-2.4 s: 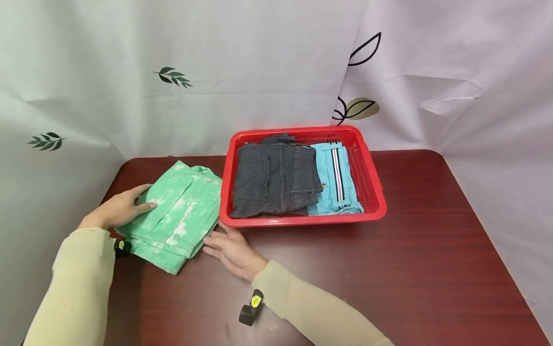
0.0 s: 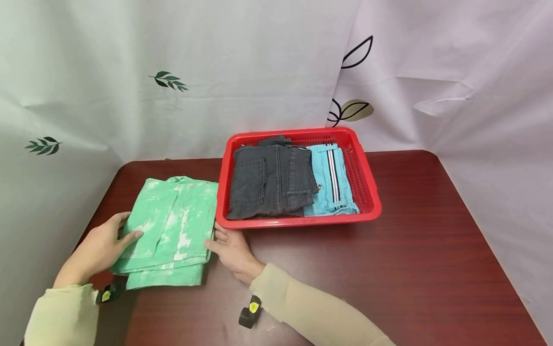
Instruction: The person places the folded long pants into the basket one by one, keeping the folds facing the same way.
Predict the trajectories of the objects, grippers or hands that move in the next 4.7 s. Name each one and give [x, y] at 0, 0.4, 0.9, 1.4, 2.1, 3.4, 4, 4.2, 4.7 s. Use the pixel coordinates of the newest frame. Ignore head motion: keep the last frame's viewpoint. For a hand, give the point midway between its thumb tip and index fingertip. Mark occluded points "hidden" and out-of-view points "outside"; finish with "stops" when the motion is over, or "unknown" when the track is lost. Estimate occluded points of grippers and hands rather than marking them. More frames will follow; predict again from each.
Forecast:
folded green tie-dye pants: [168, 229] [167, 229] [164, 229] [161, 231] [158, 228] [163, 218] [170, 212] [172, 210] [179, 206]
left hand: [126, 224] [121, 226] [116, 228] [111, 232] [104, 229] [109, 221] [118, 215] [120, 213] [125, 211]
right hand: [202, 230] [200, 232] [198, 233] [194, 233] [190, 230] [198, 220] [207, 211] [210, 208] [216, 203]

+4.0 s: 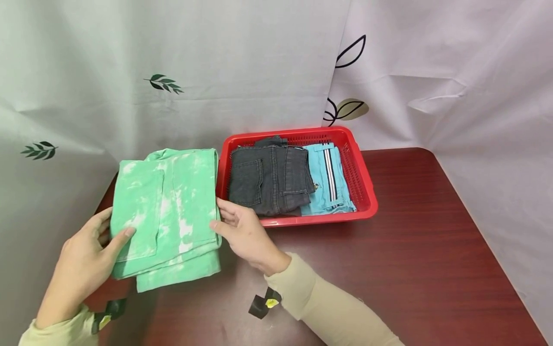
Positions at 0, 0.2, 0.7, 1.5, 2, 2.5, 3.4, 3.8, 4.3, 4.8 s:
folded green tie-dye pants: [167, 213] [169, 211] [175, 208] [187, 202] [198, 196] [209, 188] [233, 179] [243, 177] [254, 175] [261, 174]
left hand: [115, 218] [117, 216] [122, 214] [133, 208] [144, 201] [158, 192] [183, 182] [194, 179] [205, 176] [213, 171]
right hand: [204, 212] [207, 209] [213, 204] [226, 197] [238, 190] [251, 182] [276, 172] [285, 170] [295, 169] [303, 167]

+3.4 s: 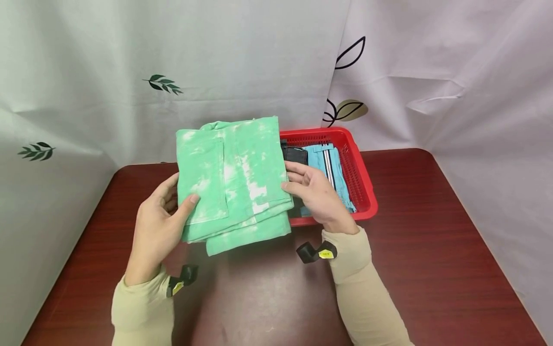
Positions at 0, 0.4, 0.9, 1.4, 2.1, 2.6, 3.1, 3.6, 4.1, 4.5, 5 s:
folded green tie-dye pants: [233, 180] [243, 178] [254, 176] [261, 175] [268, 174] stops
left hand: [183, 183] [194, 180] [205, 177] [213, 172] [221, 170] [223, 170] [224, 170] [224, 171] [229, 183] [238, 196] [242, 199]
right hand: [276, 173] [286, 171] [296, 170] [303, 167] [307, 165] [307, 163] [308, 163] [310, 161] [300, 175] [297, 187] [295, 188]

